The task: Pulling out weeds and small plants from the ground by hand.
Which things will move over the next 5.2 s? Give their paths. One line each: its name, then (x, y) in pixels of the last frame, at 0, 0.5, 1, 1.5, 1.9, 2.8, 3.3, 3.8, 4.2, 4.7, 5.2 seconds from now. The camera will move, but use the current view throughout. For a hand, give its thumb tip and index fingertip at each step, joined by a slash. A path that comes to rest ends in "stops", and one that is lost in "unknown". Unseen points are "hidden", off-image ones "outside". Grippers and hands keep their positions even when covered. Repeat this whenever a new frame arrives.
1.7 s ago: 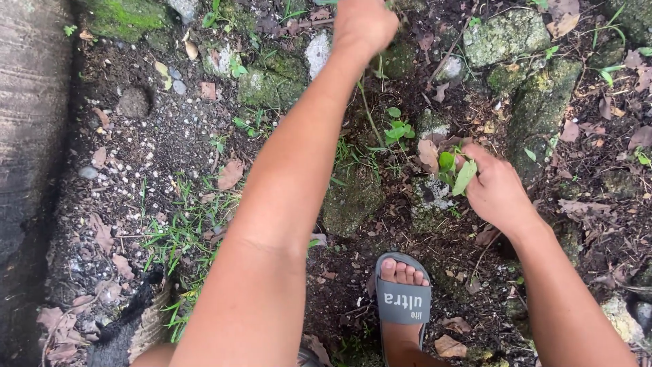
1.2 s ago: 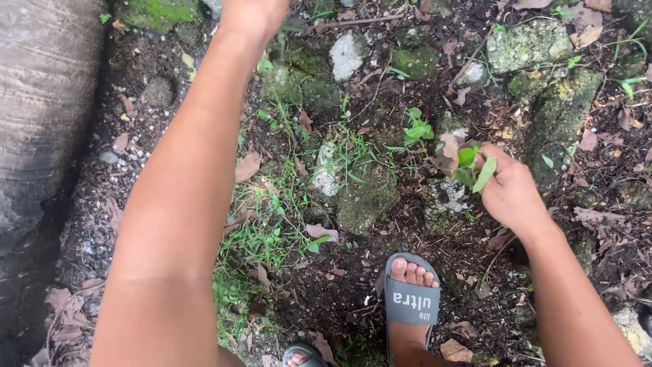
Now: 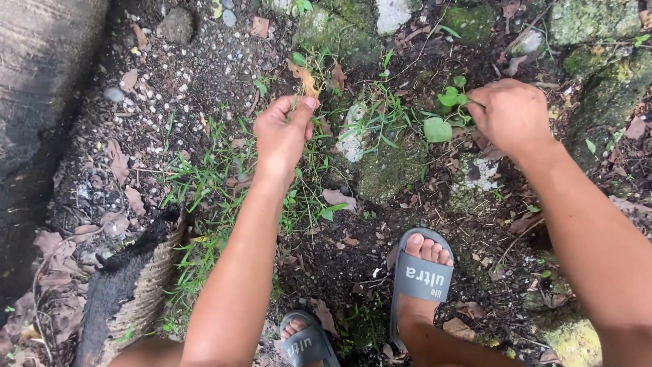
bunch of broad-leaved green weeds: (444, 117) (491, 163) (482, 183) (478, 177) (476, 177) (477, 178) (475, 182) (464, 168) (473, 176) (463, 178) (410, 145)
bunch of thin weed stems: (309, 90) (358, 64) (388, 86) (390, 93) (391, 83) (388, 97) (358, 83) (367, 76) (399, 89) (385, 89) (311, 84)
dry orange-brown leaf: (303, 77) (349, 48) (394, 64) (391, 64) (399, 63) (393, 65) (369, 57) (342, 65) (331, 66) stops
left hand: (312, 101)/(317, 104) (373, 74)/(363, 75) (407, 107)/(370, 90) (388, 107)/(378, 110) (410, 96)/(387, 110) (392, 104)/(386, 106) (356, 92)/(353, 105) (368, 90)/(360, 102) (405, 107)/(394, 113) (382, 102)/(377, 103) (318, 93)/(316, 110)
right hand: (470, 105)/(472, 104) (505, 161)/(518, 161) (492, 181)/(500, 175) (489, 178)/(499, 173) (489, 178)/(497, 173) (488, 180)/(496, 173) (487, 181)/(495, 176) (473, 170)/(484, 162) (485, 178)/(495, 172) (476, 177)/(487, 170) (418, 144)/(424, 125)

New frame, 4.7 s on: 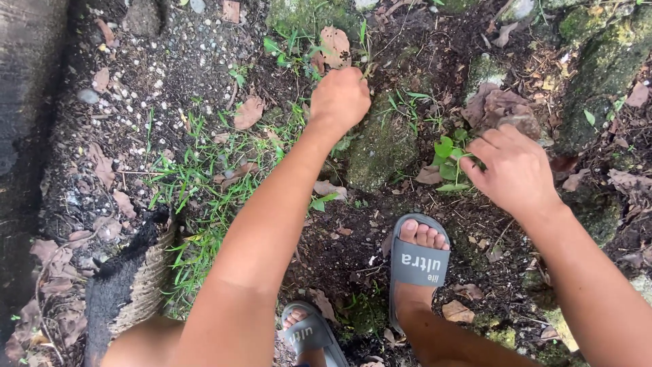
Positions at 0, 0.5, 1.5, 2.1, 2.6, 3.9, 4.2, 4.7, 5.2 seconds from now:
bunch of broad-leaved green weeds: (450, 160) (393, 128) (411, 130) (525, 133) (447, 150) (449, 149) (536, 147) outside hidden
bunch of thin weed stems: (365, 69) (283, 70) (293, 84) (289, 86) (297, 89) (303, 103) (303, 112) hidden hidden
left hand: (363, 84)/(357, 85) (291, 80)/(292, 98) (300, 97)/(304, 119) (297, 100)/(300, 122) (306, 105)/(309, 126) (311, 116)/(315, 135) (310, 127)/(313, 152) unknown
right hand: (463, 158)/(475, 150) (401, 127)/(407, 105) (423, 121)/(425, 107) (544, 132)/(547, 123) (463, 145)/(449, 118) (467, 144)/(471, 127) (544, 150)/(556, 144) outside unknown

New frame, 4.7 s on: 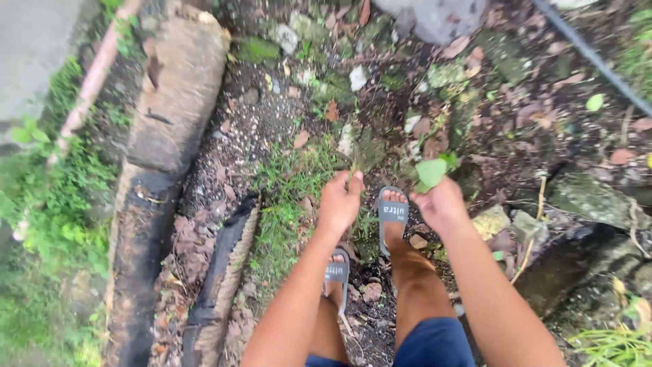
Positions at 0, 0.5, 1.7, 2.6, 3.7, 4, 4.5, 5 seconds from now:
bunch of broad-leaved green weeds: (433, 171) (464, 292) hidden hidden hidden hidden hidden hidden
bunch of thin weed stems: (352, 168) (383, 272) hidden hidden hidden hidden hidden hidden
left hand: (358, 176)/(358, 187) (388, 288)/(376, 296) outside outside (223, 350)/(226, 341) (243, 343)/(245, 333) (268, 314)/(266, 305) (276, 266)/(276, 261)
right hand: (430, 172)/(423, 169) (463, 291)/(453, 285) outside outside (342, 299)/(335, 286) (321, 271)/(315, 265) (309, 251)/(303, 250) (295, 217)/(294, 216)

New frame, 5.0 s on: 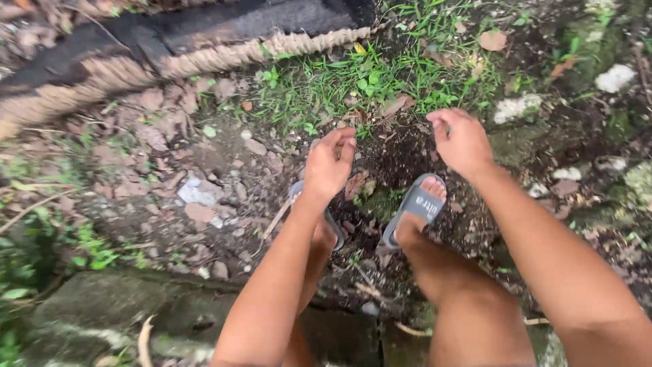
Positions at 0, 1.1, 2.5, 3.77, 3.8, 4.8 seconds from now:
left hand: (350, 142)/(351, 133) (385, 95)/(386, 89) (405, 70)/(408, 63) (463, 103)/(471, 76) (461, 104)/(468, 77) (458, 96)/(457, 96)
right hand: (438, 123)/(431, 118) (427, 48)/(432, 34) (430, 116)/(431, 115) (427, 147)/(423, 132) (431, 151)/(427, 138) (496, 92)/(495, 79)

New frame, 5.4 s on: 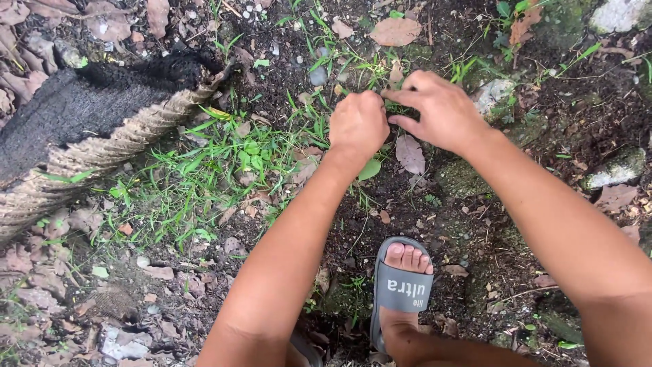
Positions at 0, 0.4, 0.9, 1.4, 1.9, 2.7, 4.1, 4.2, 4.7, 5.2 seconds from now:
bunch of grassy weeds: (377, 127) (388, 111) (430, 108) (393, 207) (366, 194) (341, 185) (361, 194) (365, 201) (316, 173) (268, 148)
left hand: (378, 111)/(377, 114) (386, 108)/(386, 100) (424, 108)/(427, 106) (388, 212)/(389, 209) (372, 180)/(367, 149) (321, 160)/(331, 163) (353, 177)/(370, 178) (361, 170)/(378, 173) (304, 135)/(322, 140) (273, 117)/(295, 121)
right hand: (395, 122)/(389, 93) (409, 106)/(403, 100) (444, 110)/(442, 104) (404, 208)/(400, 204) (388, 178)/(382, 170) (399, 80)/(404, 74) (364, 215)/(361, 208) (369, 220)/(362, 206) (453, 84)/(443, 58) (459, 82)/(456, 77)

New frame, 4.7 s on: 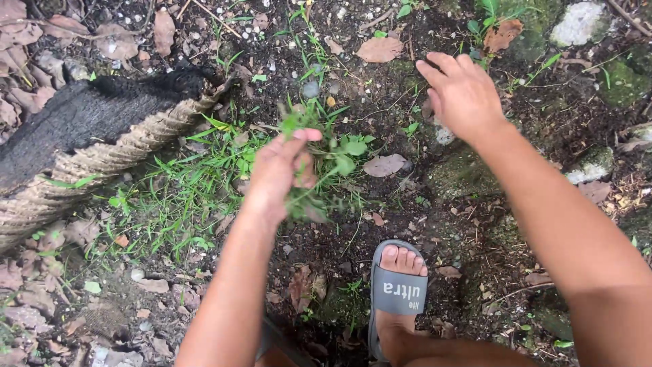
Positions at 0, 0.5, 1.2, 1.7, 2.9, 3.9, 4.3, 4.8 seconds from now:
bunch of grassy weeds: (311, 168) (266, 141) (327, 158) (378, 187) (270, 140) (225, 161) (260, 175) (262, 174)
small leafy green seedling: (356, 143) (356, 143) (356, 143) (356, 143) (356, 143) (356, 143) (347, 142) (346, 167)
left hand: (299, 132)/(316, 137) (271, 112)/(291, 117) (338, 148)/(350, 154) (375, 160)/(388, 167) (255, 119)/(265, 145) (225, 143)/(241, 167) (263, 164)/(277, 187) (269, 171)/(281, 192)
right hand: (433, 88)/(422, 65) (439, 88)/(436, 85) (410, 159)/(405, 160) (395, 177)/(391, 177) (518, 115)/(506, 107) (355, 157)/(361, 132) (351, 154)/(356, 144) (357, 177)/(354, 174)

